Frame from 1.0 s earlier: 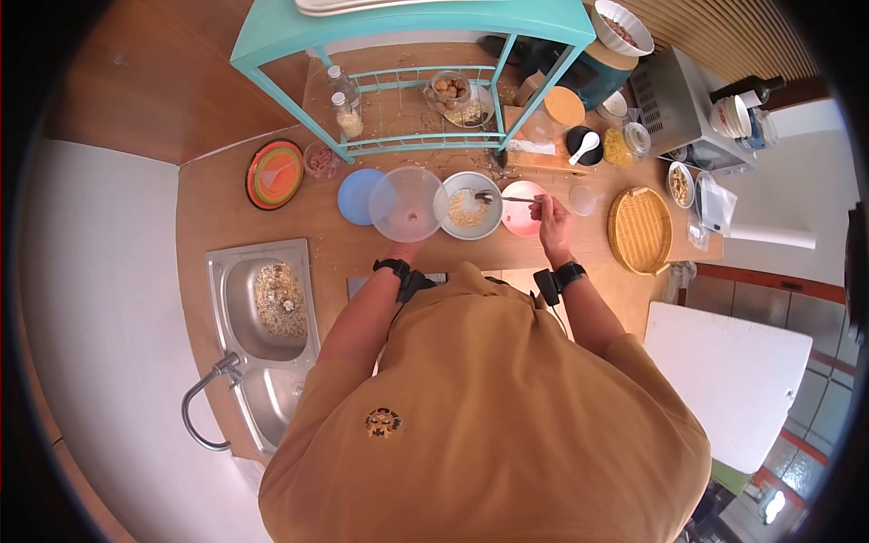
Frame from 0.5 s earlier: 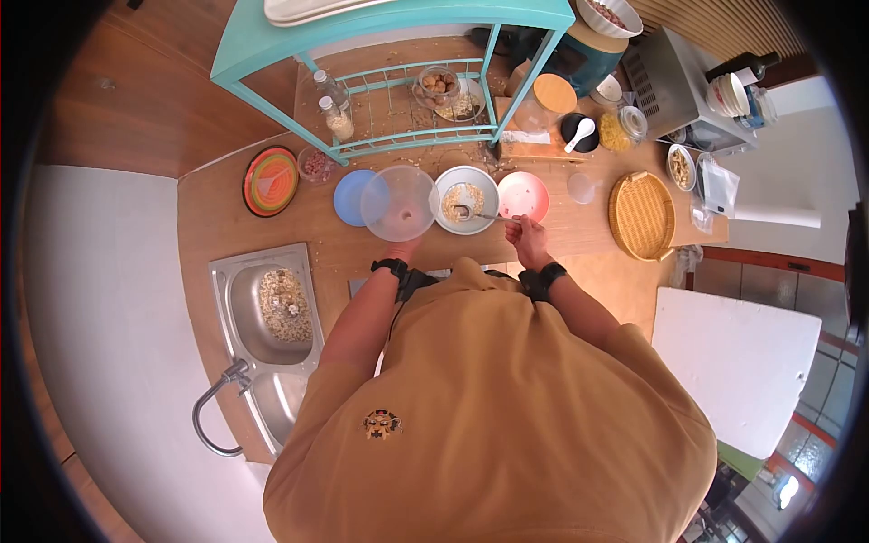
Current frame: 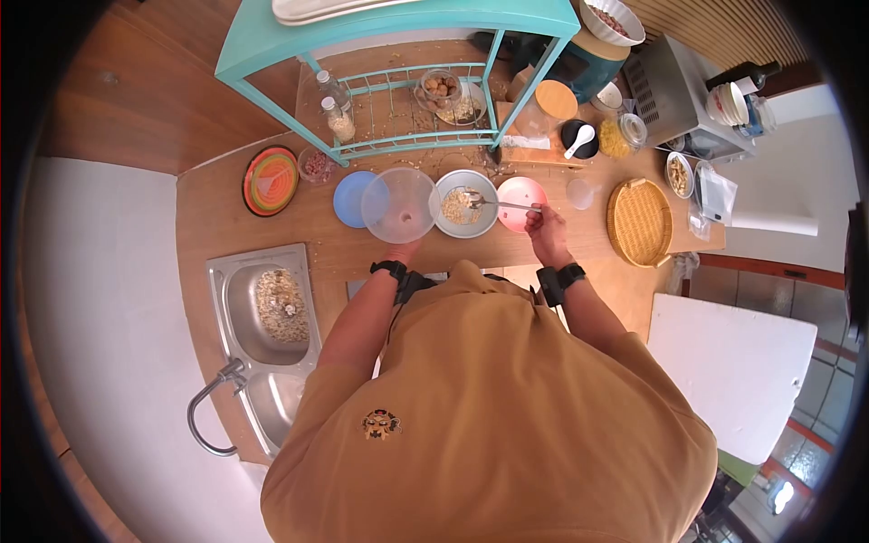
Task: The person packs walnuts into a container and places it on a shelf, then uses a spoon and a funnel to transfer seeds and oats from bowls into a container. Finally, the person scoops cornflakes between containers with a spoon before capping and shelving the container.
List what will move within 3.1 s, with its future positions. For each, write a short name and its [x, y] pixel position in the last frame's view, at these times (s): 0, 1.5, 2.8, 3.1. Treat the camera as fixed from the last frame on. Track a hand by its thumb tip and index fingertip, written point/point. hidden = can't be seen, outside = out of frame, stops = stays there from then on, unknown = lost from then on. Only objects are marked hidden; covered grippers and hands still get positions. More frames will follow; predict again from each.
long metal spoon: [504, 204] [487, 202] [443, 193] [533, 166]
right hand: [546, 203]/[533, 206] [525, 199]/[512, 204] [509, 187]/[494, 192] [596, 178]/[577, 177]

